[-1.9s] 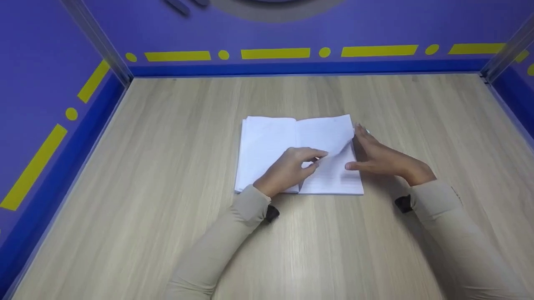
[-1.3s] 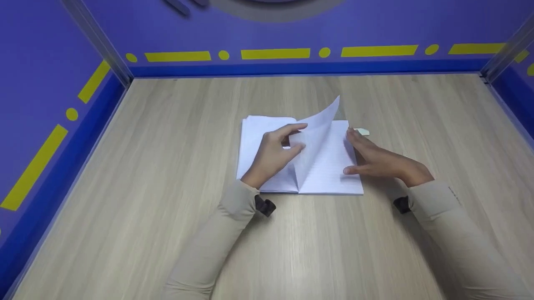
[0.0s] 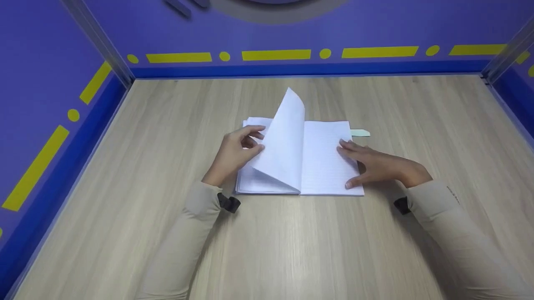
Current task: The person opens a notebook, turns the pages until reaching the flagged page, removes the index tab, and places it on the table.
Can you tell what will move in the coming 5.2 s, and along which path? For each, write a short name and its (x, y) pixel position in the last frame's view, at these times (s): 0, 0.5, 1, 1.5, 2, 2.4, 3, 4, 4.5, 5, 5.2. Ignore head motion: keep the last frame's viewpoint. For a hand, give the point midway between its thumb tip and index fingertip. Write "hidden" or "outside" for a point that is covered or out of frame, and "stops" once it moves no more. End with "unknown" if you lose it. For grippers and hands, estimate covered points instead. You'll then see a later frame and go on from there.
left hand: (267, 142) (268, 157) (264, 176) stops

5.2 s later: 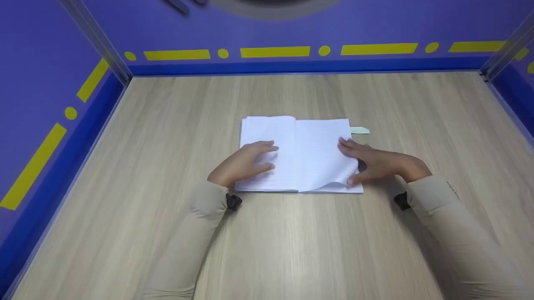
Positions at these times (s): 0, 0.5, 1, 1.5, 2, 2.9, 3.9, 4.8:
left hand: (277, 160) (313, 167) (336, 180) (341, 181) (338, 176) (320, 145) (284, 135) (259, 149)
right hand: (346, 166) (344, 166) (345, 165) (344, 166) (345, 165) (353, 153) unknown

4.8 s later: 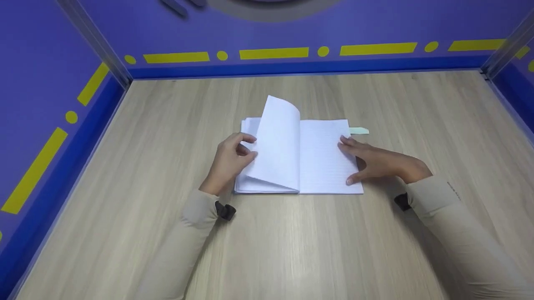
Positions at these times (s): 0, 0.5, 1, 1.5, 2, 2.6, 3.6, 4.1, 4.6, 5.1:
left hand: (259, 151) (264, 161) (265, 173) (260, 175) (259, 176) (259, 176) (259, 176) (265, 169) (294, 166) (327, 178)

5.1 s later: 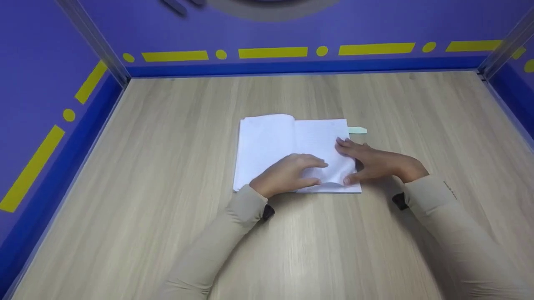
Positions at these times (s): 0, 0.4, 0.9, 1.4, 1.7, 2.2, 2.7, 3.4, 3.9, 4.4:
left hand: (325, 176) (336, 183) (338, 183) (337, 179) (335, 173) (326, 157) (308, 140) (279, 134) (267, 139) (258, 143)

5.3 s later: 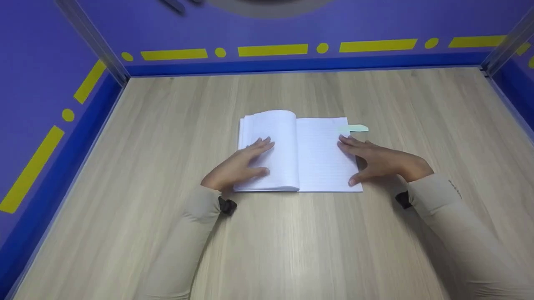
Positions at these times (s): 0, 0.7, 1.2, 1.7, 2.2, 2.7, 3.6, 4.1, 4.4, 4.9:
left hand: (273, 160) (266, 173) stops

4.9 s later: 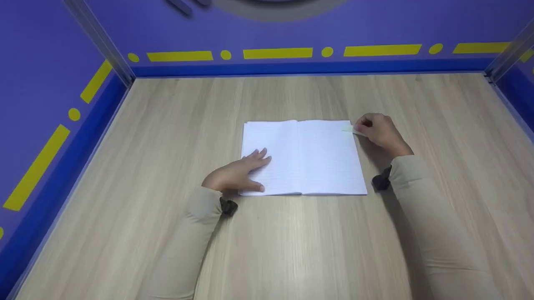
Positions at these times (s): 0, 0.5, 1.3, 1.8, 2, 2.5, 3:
pale green index tab: (355, 130) (363, 129) (373, 134) (375, 134) (374, 136) (368, 134) hidden
right hand: (359, 131) (367, 129) (376, 133) (378, 135) (376, 135) stops

